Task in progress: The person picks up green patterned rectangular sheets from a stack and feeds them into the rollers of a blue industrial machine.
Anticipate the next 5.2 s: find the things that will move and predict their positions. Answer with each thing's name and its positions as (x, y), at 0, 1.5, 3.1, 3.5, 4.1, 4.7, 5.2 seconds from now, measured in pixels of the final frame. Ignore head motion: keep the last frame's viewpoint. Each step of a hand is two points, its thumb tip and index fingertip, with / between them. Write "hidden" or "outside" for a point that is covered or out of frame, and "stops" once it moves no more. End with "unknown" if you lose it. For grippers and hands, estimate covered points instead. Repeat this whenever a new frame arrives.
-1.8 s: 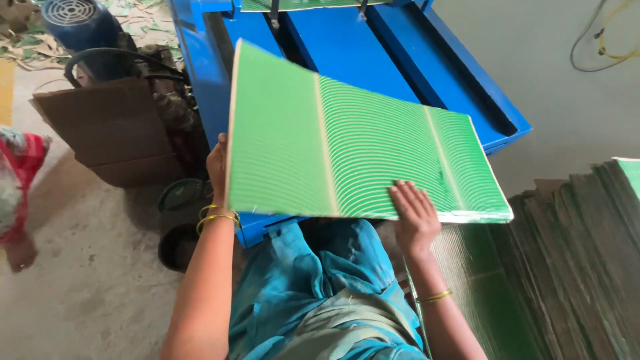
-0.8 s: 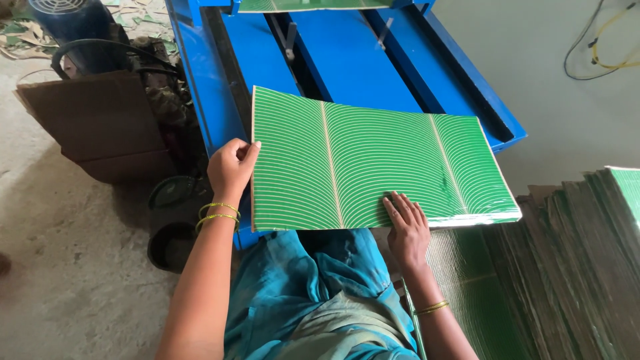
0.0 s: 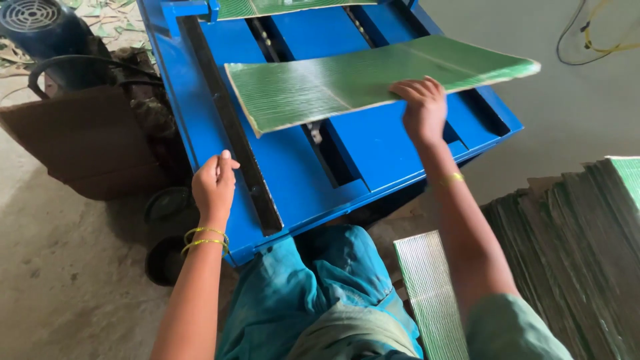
green leaf-patterned sheet: (380, 80) (305, 5) stops
green leaf-patterned sheet: (629, 178) outside outside (598, 222) (377, 195) (400, 186) (368, 78)
left hand: (228, 153)/(237, 168) (181, 156)/(189, 152) (228, 149)/(237, 160) (239, 152)/(247, 164) (238, 155)/(239, 172) (229, 152)/(240, 173) (227, 151)/(239, 165)
right hand: (409, 95)/(393, 89) outside outside unknown

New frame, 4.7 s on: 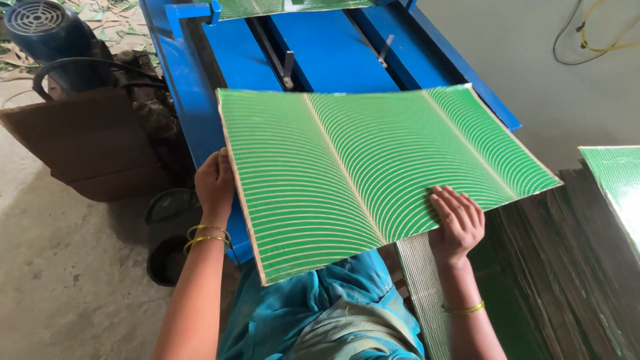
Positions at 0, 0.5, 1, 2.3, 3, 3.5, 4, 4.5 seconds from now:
green leaf-patterned sheet: (378, 170) (348, 75) (339, 84) outside stops
green leaf-patterned sheet: (617, 185) (617, 185) (617, 185) outside (360, 177) (380, 171) (384, 163) (384, 165)
left hand: (224, 149)/(235, 170) (221, 148)/(234, 162) (218, 146)/(232, 160) (237, 136)/(244, 149) (201, 147)/(228, 154) (248, 154)/(244, 156) (244, 158)/(239, 140) (245, 158)/(241, 142)
right hand: (439, 207)/(432, 193) (390, 102)/(375, 91) (380, 130)/(364, 109) outside (398, 217)/(382, 198) (378, 216)/(369, 190) (378, 216)/(369, 186) (369, 221)/(372, 185)

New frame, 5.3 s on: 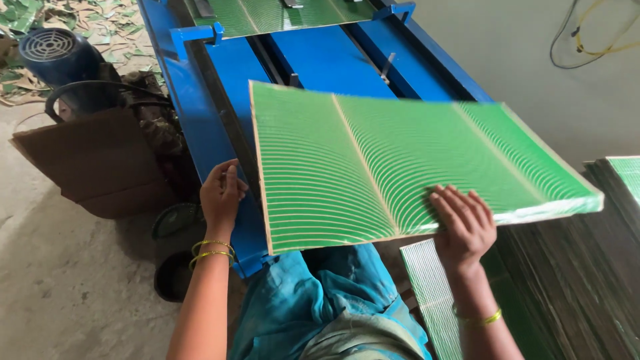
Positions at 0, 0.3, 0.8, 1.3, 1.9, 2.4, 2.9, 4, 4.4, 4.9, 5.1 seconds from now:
green leaf-patterned sheet: (405, 165) (370, 90) (327, 90) (372, 107) stops
green leaf-patterned sheet: (628, 178) (628, 178) (628, 178) (628, 178) (628, 178) (628, 178) (628, 178) (639, 199) (442, 217) (377, 236) (405, 233)
left hand: (233, 167)/(239, 162) (233, 166)/(240, 163) (229, 166)/(236, 165) (227, 164)/(234, 161) (212, 167)/(220, 165) (199, 171)/(207, 168) (205, 173)/(212, 170) (240, 167)/(246, 167) (220, 183)/(237, 175) (211, 172)/(233, 178) (239, 175)/(252, 178)
right hand: (440, 207)/(432, 191) (408, 129)/(389, 109) (357, 125)/(347, 109) (386, 173)/(375, 156) outside outside outside outside (459, 240)/(440, 227) (419, 273)/(404, 261) (436, 264)/(427, 249)

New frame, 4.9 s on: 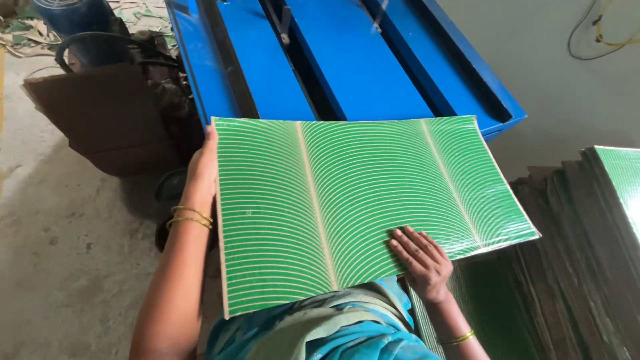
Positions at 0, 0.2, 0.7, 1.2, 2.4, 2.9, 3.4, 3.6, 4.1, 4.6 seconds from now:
green leaf-patterned sheet: (365, 200) (393, 197) (389, 80) (374, 46) (335, 12) stops
green leaf-patterned sheet: (622, 180) (622, 180) (622, 180) (622, 180) outside (639, 225) outside (544, 163) (410, 134) (541, 191)
left hand: (210, 128)/(231, 138) (238, 136)/(252, 141) (238, 123)/(239, 137) (236, 118)/(242, 129) (234, 120)/(240, 128) (245, 122)/(253, 132) (245, 125)/(255, 134) (246, 137)/(263, 132) (350, 172)/(362, 161) (441, 214)/(447, 200)
right hand: (405, 248)/(392, 236) (423, 242)/(416, 227) (430, 133)/(420, 117) (382, 116)/(365, 92) (628, 300)/(627, 301) outside outside (531, 216)/(520, 207) (399, 196)/(390, 185) (214, 323)/(220, 324)

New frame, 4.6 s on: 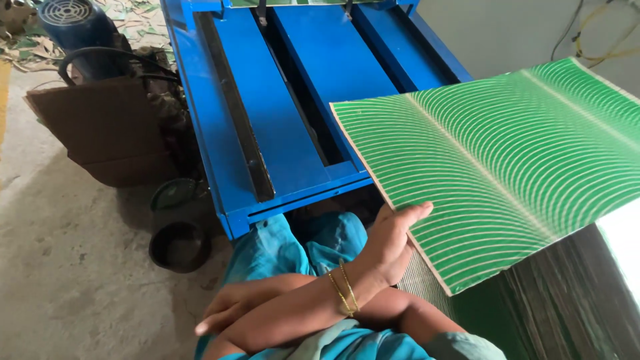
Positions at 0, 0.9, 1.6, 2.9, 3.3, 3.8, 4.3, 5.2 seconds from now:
green leaf-patterned sheet: (500, 165) (502, 179) (347, 58) (335, 81) stops
green leaf-patterned sheet: (623, 250) (623, 250) (623, 250) outside outside (494, 158) (558, 224) (556, 256)
left hand: (424, 206)/(428, 193) (423, 211)/(432, 202) (266, 86)/(266, 73) (298, 145)/(290, 116) (350, 175)/(365, 170) (366, 190)/(377, 186) (473, 257)/(481, 244) (485, 288)/(497, 281)
right hand: (210, 328)/(216, 331) (220, 316)/(254, 321) (352, 260)/(355, 279) (618, 265)/(620, 254) (630, 256)/(618, 244) (486, 226)/(493, 222) (225, 331)/(220, 336) (225, 337)/outside

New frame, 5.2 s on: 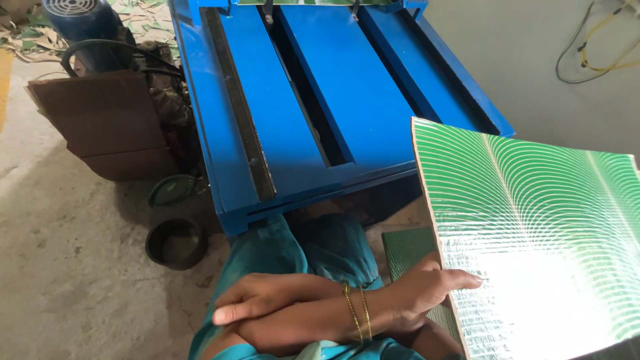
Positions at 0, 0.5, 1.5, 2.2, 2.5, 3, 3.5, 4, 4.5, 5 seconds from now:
green leaf-patterned sheet: (545, 250) (559, 264) (532, 192) (336, 80) (340, 89) (417, 86) stops
green leaf-patterned sheet: outside outside outside outside outside outside outside outside (425, 186) (394, 182)
left hand: (476, 283)/(488, 277) (481, 302)/(496, 285) (414, 207)/(424, 186) (244, 86)/(232, 57) (254, 100)/(233, 62) (311, 245)/(324, 233) (311, 250)/(324, 239) (315, 247)/(325, 234) (258, 198)/(299, 195) (381, 317)/(390, 279)
right hand: (220, 316)/(247, 341) (237, 325)/(254, 321) (237, 303)/(233, 316) (307, 271)/(307, 287) (346, 246)/(348, 246) (601, 291)/(627, 286) (602, 291)/(605, 291) (623, 321)/(618, 317) (416, 243)/(409, 235) (388, 236)/(389, 203)

